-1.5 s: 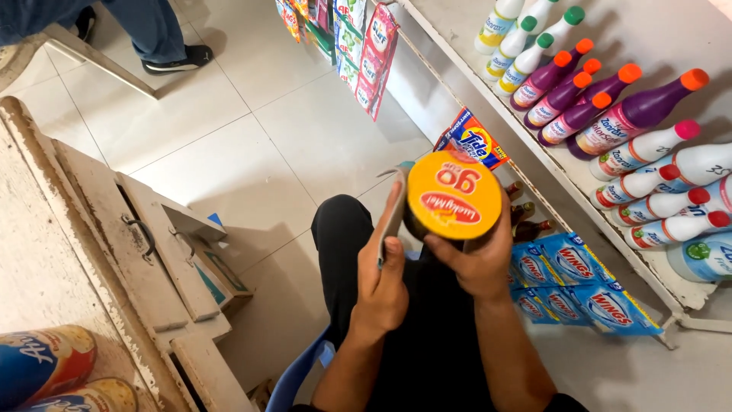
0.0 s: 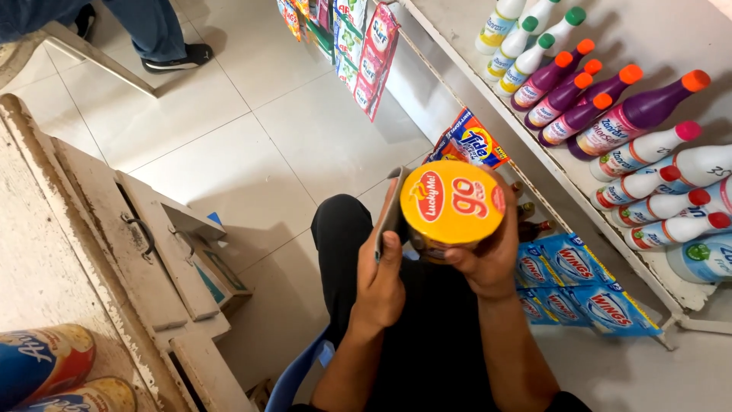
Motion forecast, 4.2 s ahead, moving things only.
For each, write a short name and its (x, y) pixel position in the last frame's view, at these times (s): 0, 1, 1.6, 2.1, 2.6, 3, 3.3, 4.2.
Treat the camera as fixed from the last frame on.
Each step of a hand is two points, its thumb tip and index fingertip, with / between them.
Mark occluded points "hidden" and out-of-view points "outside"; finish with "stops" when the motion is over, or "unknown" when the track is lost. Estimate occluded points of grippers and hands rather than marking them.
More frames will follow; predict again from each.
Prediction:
left hand: (388, 234)/(393, 182) (399, 238)/(409, 183) (394, 236)/(401, 183) (392, 239)/(396, 183) (390, 238)/(392, 184) (392, 240)/(396, 187) (401, 241)/(406, 189) (401, 240)/(405, 188)
right hand: (446, 255)/(494, 170) (439, 242)/(478, 193) (443, 253)/(480, 188) (450, 262)/(498, 172) (445, 260)/(474, 199) (439, 256)/(469, 201) (434, 242)/(475, 190) (429, 235)/(480, 178)

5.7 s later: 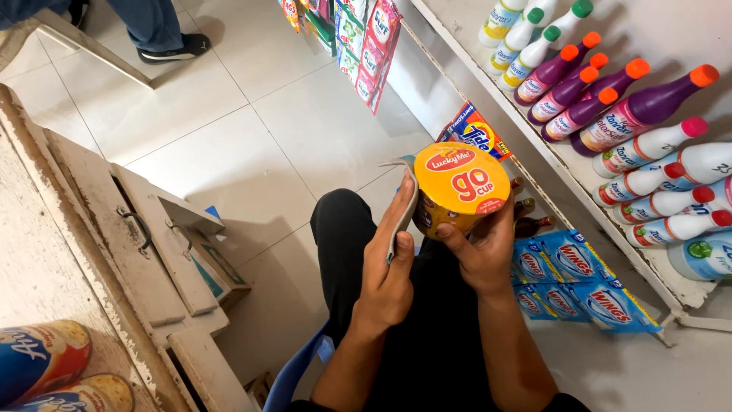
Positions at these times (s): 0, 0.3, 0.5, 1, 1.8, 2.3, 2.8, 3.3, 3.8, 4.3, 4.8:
yellow Lucky Me noodle cup: (460, 189) (460, 189) (460, 189) (460, 188) (461, 189) (466, 194) (455, 199) (347, 189) (322, 171) (314, 158) (358, 178)
gray wiping cloth: (406, 208) (406, 208) (406, 208) (406, 208) (404, 209) (412, 212) (401, 203) (292, 179) (271, 181) (265, 167) (295, 168)
left hand: (408, 233)/(413, 180) (408, 234)/(412, 181) (407, 234)/(412, 181) (407, 234)/(414, 182) (403, 235)/(409, 181) (416, 232)/(423, 182) (402, 226)/(407, 178) (292, 196)/(309, 162) (274, 182)/(294, 159) (264, 172)/(278, 149) (292, 174)/(308, 144)
right hand: (432, 229)/(486, 174) (431, 230)/(484, 176) (432, 230)/(485, 176) (432, 229)/(485, 174) (443, 240)/(490, 176) (454, 236)/(484, 190) (450, 244)/(469, 165) (356, 243)/(370, 161) (330, 214)/(330, 147) (321, 188)/(326, 136) (366, 215)/(371, 160)

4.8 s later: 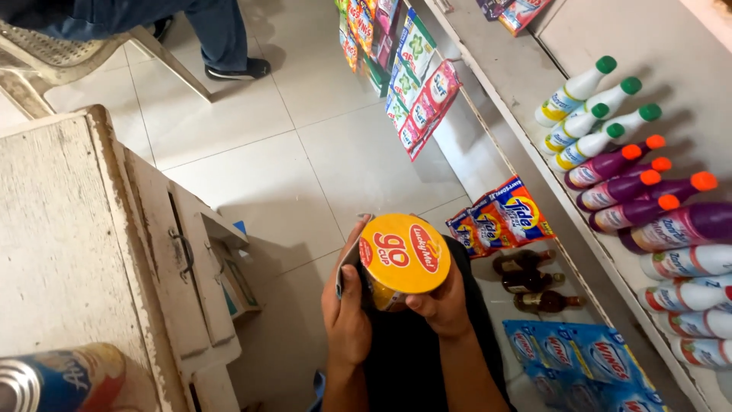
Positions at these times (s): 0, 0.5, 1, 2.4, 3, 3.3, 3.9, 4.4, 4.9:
yellow Lucky Me noodle cup: (404, 259) (430, 263) (434, 276) (437, 279) (439, 280) (438, 280) (443, 273) stops
gray wiping cloth: (349, 255) (375, 270) (381, 274) (381, 282) (382, 284) stops
left hand: (348, 266)/(364, 228) (377, 283)/(387, 242) (382, 292)/(393, 246) (375, 298)/(396, 250) (377, 299)/(397, 252) (377, 297)/(397, 253) (384, 299)/(406, 256) stops
right hand: (408, 304)/(418, 240) (446, 302)/(447, 245) (418, 326)/(448, 246) (428, 330)/(457, 242) (432, 329)/(463, 241) (433, 329)/(461, 241) (442, 317)/(466, 249) (441, 314)/(461, 253) (439, 314)/(460, 248)

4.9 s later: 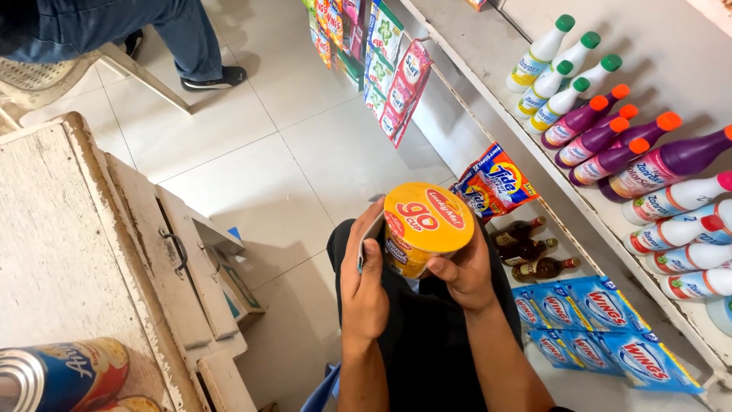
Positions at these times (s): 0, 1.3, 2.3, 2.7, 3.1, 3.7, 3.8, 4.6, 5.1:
left hand: (372, 241)/(387, 205) (368, 244)/(386, 208) (370, 238)/(384, 204) (351, 238)/(382, 203) (347, 237)/(376, 199) (377, 239)/(394, 234) (375, 242)/(390, 225) (373, 237)/(390, 219) (368, 237)/(392, 217)
right hand: (430, 266)/(444, 203) (435, 273)/(441, 206) (425, 276)/(437, 209) (436, 264)/(454, 202) (433, 273)/(444, 207) (436, 281)/(446, 214) (436, 277)/(450, 210) (427, 282)/(451, 207) (406, 289)/(460, 203)

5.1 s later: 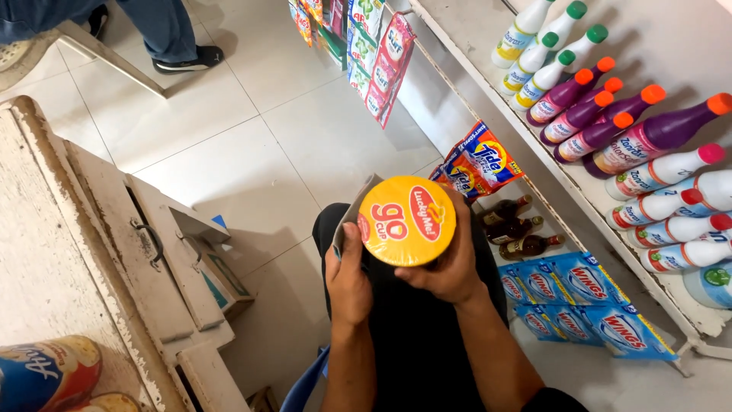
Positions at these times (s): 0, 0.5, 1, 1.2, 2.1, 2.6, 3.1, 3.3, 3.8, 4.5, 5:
yellow Lucky Me noodle cup: (407, 223) (404, 215) (414, 216) (404, 215) (415, 216) (416, 204) (416, 225) (425, 208) (418, 227) (423, 222) (419, 213)
left hand: (348, 225)/(374, 202) (343, 229)/(367, 209) (345, 224)/(377, 214) (339, 220)/(370, 204) (340, 224)/(374, 207) (346, 229)/(370, 201) (352, 230)/(379, 210) (359, 227)/(375, 194) (352, 229)/(377, 206) (359, 233)/(370, 199) (364, 227)/(375, 194)
right hand: (390, 275)/(443, 187) (381, 270)/(445, 188) (390, 273)/(434, 190) (378, 266)/(439, 180) (411, 265)/(449, 175) (399, 254)/(455, 179) (406, 276)/(441, 179) (397, 254)/(458, 173) (414, 282)/(442, 176) (412, 275)/(449, 173) (403, 268)/(467, 172)

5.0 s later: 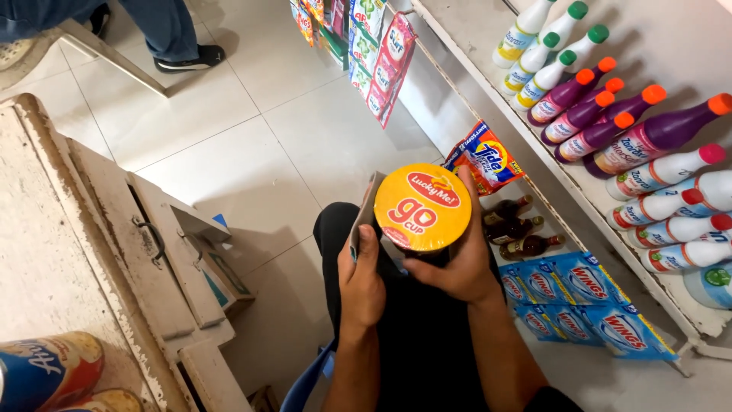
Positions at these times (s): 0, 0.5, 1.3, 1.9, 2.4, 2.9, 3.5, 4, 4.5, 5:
yellow Lucky Me noodle cup: (422, 212) (430, 211) (435, 208) (434, 216) (417, 220) (418, 228) (423, 213) (424, 213) (422, 217) (425, 206)
left hand: (368, 226)/(378, 193) (371, 226)/(396, 207) (376, 229)/(388, 195) (381, 233)/(392, 200) (357, 224)/(390, 214) (352, 219)/(384, 213) (369, 227)/(380, 194) (365, 224)/(382, 198) (366, 227)/(378, 194) (365, 227)/(375, 193)
right hand: (406, 267)/(470, 171) (402, 262)/(461, 173) (400, 251)/(466, 176) (416, 263)/(464, 171) (414, 278)/(448, 175) (414, 284)/(439, 176) (400, 262)/(451, 171) (396, 262)/(449, 172) (401, 269)/(451, 172) (395, 255)/(459, 170)

